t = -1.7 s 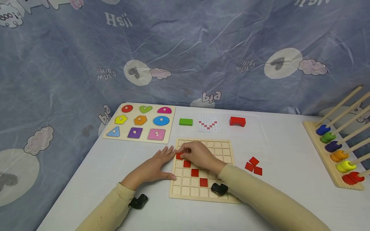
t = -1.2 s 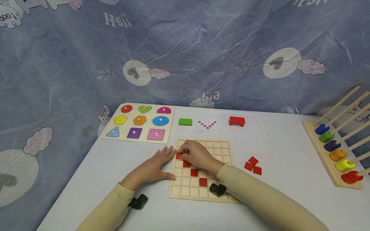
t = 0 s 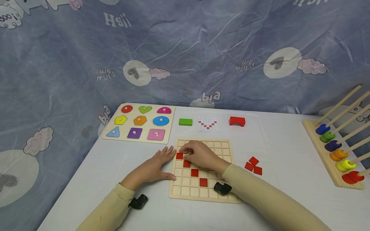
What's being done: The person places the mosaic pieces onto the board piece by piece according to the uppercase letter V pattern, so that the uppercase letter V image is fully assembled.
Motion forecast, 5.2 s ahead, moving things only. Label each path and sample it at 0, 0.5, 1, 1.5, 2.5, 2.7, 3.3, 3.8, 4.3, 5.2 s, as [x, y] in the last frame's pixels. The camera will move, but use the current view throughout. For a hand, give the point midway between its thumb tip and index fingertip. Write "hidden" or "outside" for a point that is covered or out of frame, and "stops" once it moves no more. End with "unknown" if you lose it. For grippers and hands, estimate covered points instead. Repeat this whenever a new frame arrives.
red square mosaic tile: [249, 166] [249, 166] [249, 166] [249, 166] [249, 166] [249, 167] [249, 167] [247, 168] [246, 166] [224, 172]
right hand: [186, 155] [193, 155] [205, 160] [219, 165] [250, 167] [252, 168] [251, 169] [251, 168] [250, 166] [228, 172]

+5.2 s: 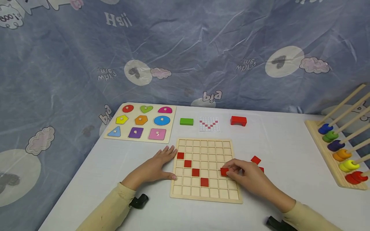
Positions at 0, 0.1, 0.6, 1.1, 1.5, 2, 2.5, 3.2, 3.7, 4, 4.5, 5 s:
red square mosaic tile: [225, 172] [223, 172] [216, 173] stops
right hand: [230, 172] [228, 173] [221, 174] [218, 174] [216, 174] [217, 175] [219, 174] [238, 174] [257, 171] [263, 171] stops

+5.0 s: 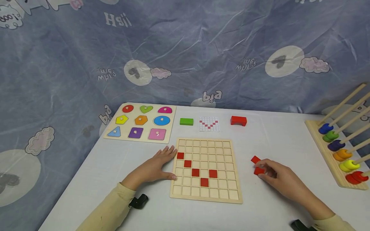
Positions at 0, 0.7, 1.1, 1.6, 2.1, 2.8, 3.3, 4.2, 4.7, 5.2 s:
red square mosaic tile: [258, 171] [254, 170] [248, 169] [238, 167] [229, 167] [222, 166] stops
right hand: [262, 173] [258, 170] [253, 168] [243, 167] [234, 168] [228, 166] [226, 166] [225, 166] [226, 167] [235, 168]

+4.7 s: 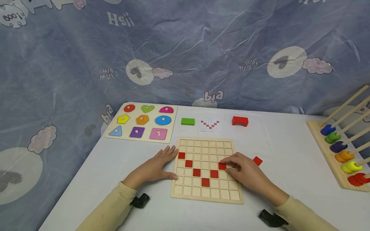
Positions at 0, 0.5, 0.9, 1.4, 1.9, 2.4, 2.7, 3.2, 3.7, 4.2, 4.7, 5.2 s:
red square mosaic tile: [257, 161] [257, 161] [257, 161] [257, 161] [258, 160] [258, 161] [257, 161] [251, 161] [242, 160] [234, 160] [230, 159] [230, 158]
right hand: [228, 167] [236, 168] [246, 166] [256, 162] [260, 162] [260, 162] [259, 162] [255, 161] [246, 159] [239, 159] [236, 158] [235, 159]

